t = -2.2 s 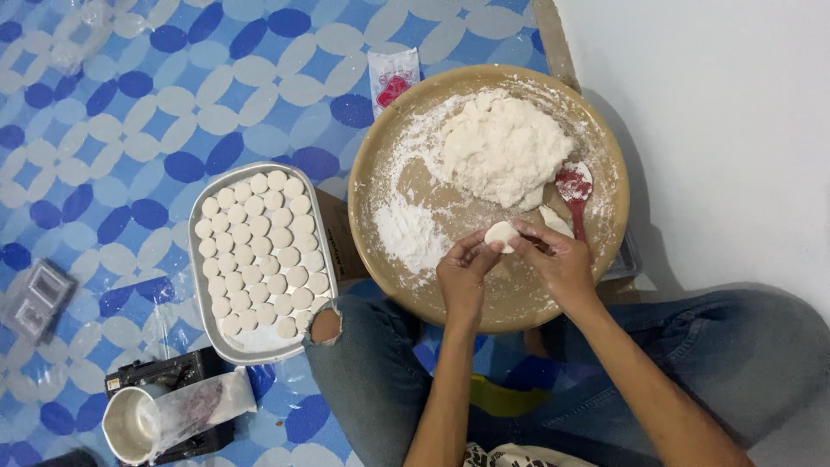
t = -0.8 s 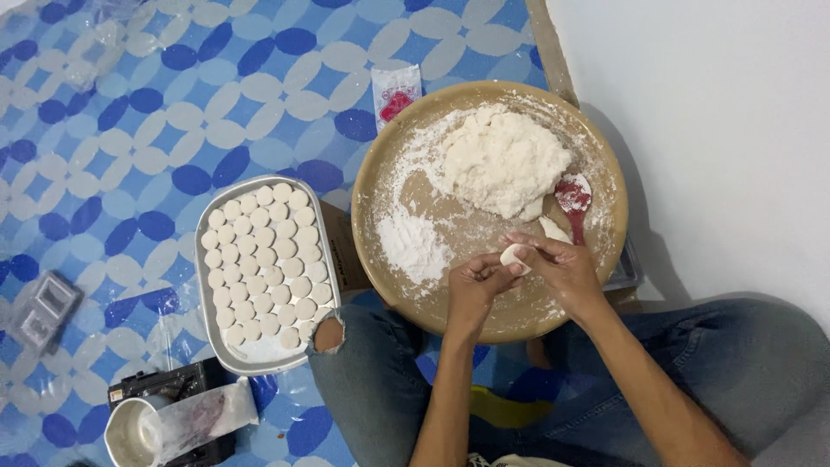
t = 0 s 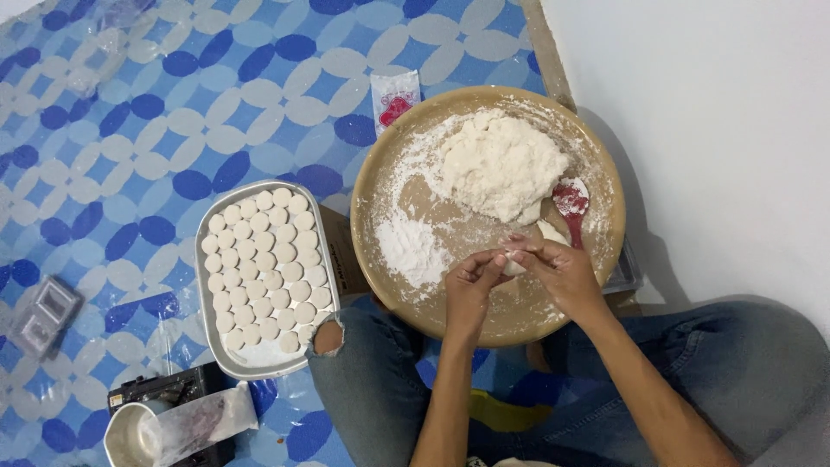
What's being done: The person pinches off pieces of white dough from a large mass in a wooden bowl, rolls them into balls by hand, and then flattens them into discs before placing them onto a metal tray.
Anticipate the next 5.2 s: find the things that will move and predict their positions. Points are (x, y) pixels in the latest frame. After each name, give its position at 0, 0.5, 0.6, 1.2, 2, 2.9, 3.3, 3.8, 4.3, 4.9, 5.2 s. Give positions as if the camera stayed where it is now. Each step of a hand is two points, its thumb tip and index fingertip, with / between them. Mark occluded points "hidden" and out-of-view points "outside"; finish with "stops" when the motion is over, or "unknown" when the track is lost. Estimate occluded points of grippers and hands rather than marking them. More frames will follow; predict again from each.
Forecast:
left hand: (505, 258)/(504, 253) (502, 257)/(496, 253) (503, 260)/(496, 250) (511, 266)/(484, 236) (503, 258)/(495, 248) (502, 258)/(500, 250) (503, 257)/(494, 246) (508, 262)/(496, 246) (514, 271)/(501, 240) stops
right hand: (514, 252)/(512, 244) (511, 252)/(510, 243) (512, 253)/(508, 242) (523, 250)/(522, 228) (511, 259)/(513, 233) (517, 251)/(516, 243) (512, 254)/(508, 241) (501, 289)/(499, 247) (499, 299)/(497, 247) (498, 309)/(497, 248) (499, 311)/(495, 250)

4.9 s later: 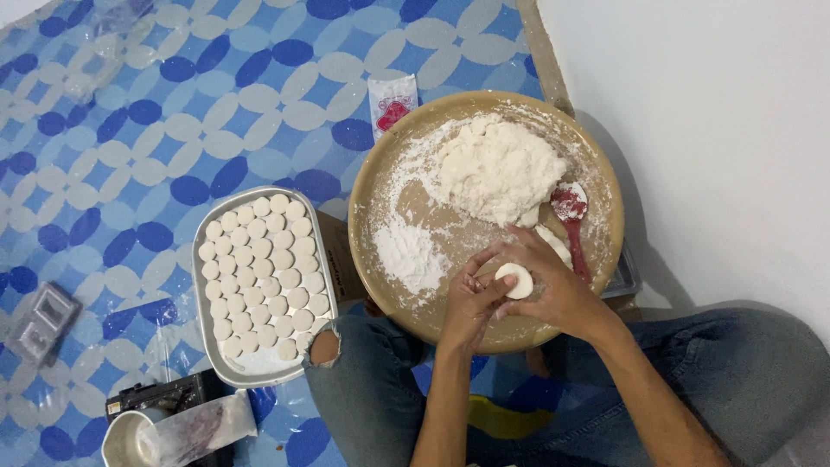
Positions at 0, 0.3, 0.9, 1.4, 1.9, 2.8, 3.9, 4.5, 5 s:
white dough disc: (515, 280) (510, 283) (517, 282) (511, 278) (509, 282) (511, 279) (509, 271) (507, 256) (431, 243)
left hand: (513, 279)/(499, 246) (513, 280)/(494, 246) (518, 285)/(498, 247) (515, 280)/(495, 246) (515, 286)/(498, 253) (515, 283)/(495, 253) (502, 271)/(485, 251) (495, 252)/(491, 238) (419, 283)/(401, 234)
right hand: (496, 316)/(494, 254) (497, 318)/(492, 257) (493, 320)/(503, 249) (495, 308)/(496, 256) (486, 311)/(491, 248) (489, 310)/(490, 256) (519, 260)/(516, 250) (516, 275)/(513, 235) (442, 267)/(435, 228)

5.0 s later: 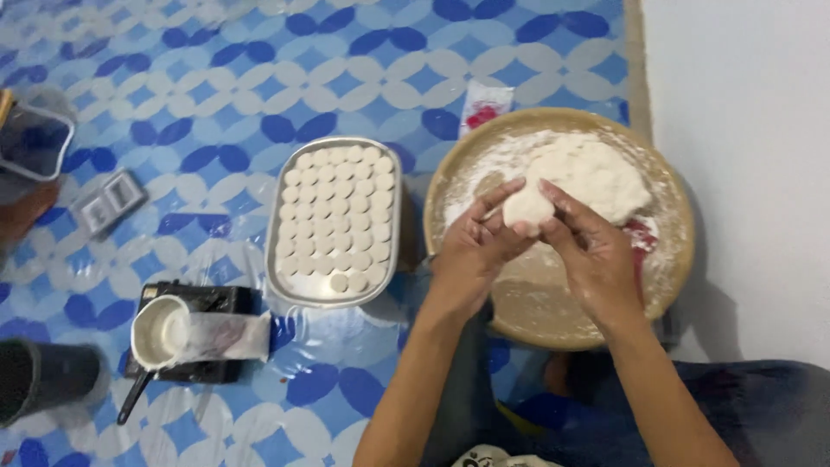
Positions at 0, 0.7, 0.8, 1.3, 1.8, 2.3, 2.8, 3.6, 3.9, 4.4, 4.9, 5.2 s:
white dough disc: (528, 208) (262, 282) (275, 291) (306, 302) (304, 296) (310, 298) (309, 296) stops
left hand: (524, 228)/(510, 188) (256, 289)/(244, 276) (268, 295)/(261, 286) (299, 299)/(299, 295) (299, 301)/(297, 291) (312, 305)/(304, 292) (313, 307)/(306, 292) (287, 252)/(293, 239) (289, 206)/(293, 199) (301, 166)/(302, 157) (302, 160)/(302, 148) (307, 175)/(307, 165)
right hand: (550, 219)/(548, 186) (271, 273)/(277, 260) (281, 282)/(286, 273) (312, 301)/(309, 295) (316, 301)/(312, 288) (330, 303)/(324, 289) (344, 306)/(332, 298) (353, 250)/(342, 242) (357, 196)/(351, 190) (332, 164)/(327, 155) (329, 165)/(320, 152) (335, 176)/(331, 165)

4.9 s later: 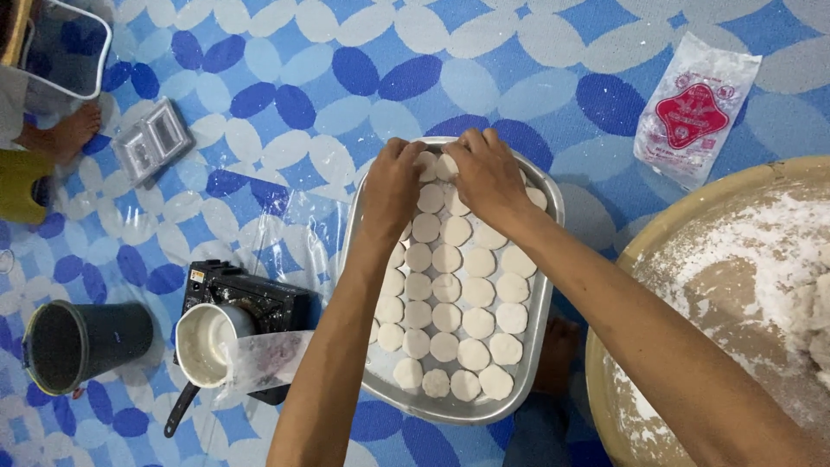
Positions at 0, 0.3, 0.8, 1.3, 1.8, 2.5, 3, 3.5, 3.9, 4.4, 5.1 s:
left hand: (420, 164)/(424, 146) (424, 190)/(427, 176) (422, 197)/(426, 174) (424, 202)/(423, 176) (420, 191)/(421, 175) (430, 175)/(426, 155) (428, 208)/(432, 188) (419, 237)/(429, 214) (407, 260)/(414, 237) (406, 273)/(415, 248) (425, 272)/(423, 258)
right hand: (458, 176)/(448, 153) (467, 202)/(463, 182) (460, 203)/(453, 189) (460, 206)/(456, 182) (462, 184)/(454, 171) (474, 174)/(465, 156) (460, 210)/(458, 191) (462, 239)/(456, 219) (450, 271)/(444, 256) (449, 284)/(444, 272) (468, 244)/(469, 234)

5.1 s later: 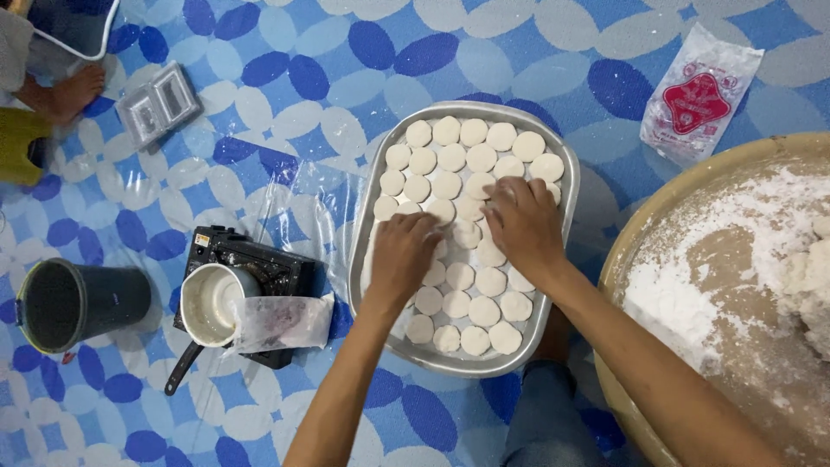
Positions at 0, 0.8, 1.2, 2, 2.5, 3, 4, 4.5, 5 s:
left hand: (443, 233)/(441, 220) (450, 228)/(450, 213) (431, 252)/(433, 230) (429, 250)/(435, 238) (424, 282)/(429, 261) (425, 288)/(429, 266) (428, 340)/(439, 320) (444, 345)/(452, 325) (485, 193)/(490, 178)
right hand: (486, 208)/(488, 198) (486, 217)/(477, 209) (472, 250)/(466, 241) (468, 257)/(466, 238) (468, 287)/(461, 273) (457, 312)/(455, 295) (457, 347)/(451, 327) (488, 337)/(479, 314) (526, 190)/(524, 178)

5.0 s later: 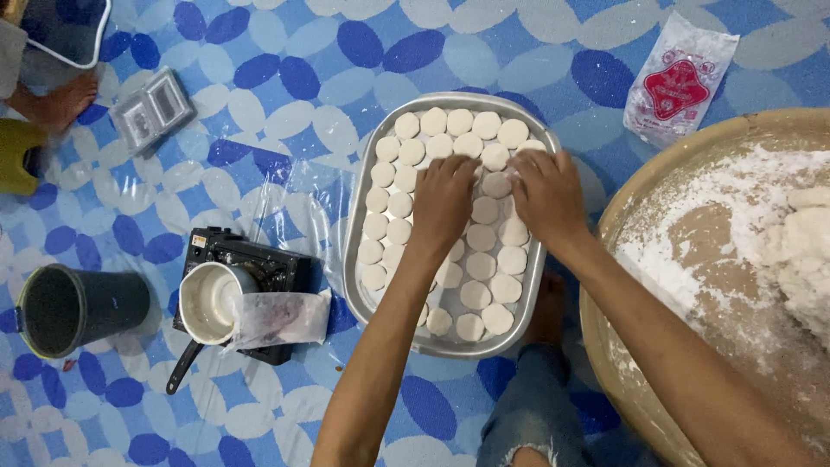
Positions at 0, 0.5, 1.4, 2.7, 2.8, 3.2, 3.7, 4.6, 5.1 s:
left hand: (473, 179)/(477, 164) (487, 172)/(496, 151) (467, 242)/(477, 218) (465, 290)/(473, 275) (466, 292)/(473, 278) (471, 332)/(475, 309) (451, 328)/(454, 302) (439, 325)/(438, 307) (437, 316)/(434, 302)
right hand: (511, 174)/(509, 162) (505, 186)/(504, 173) (498, 230)/(492, 221) (503, 300)/(499, 288) (501, 310)/(497, 296) (499, 320)/(494, 303) (488, 326)/(483, 304) (449, 317)/(443, 303) (447, 310)/(447, 299)

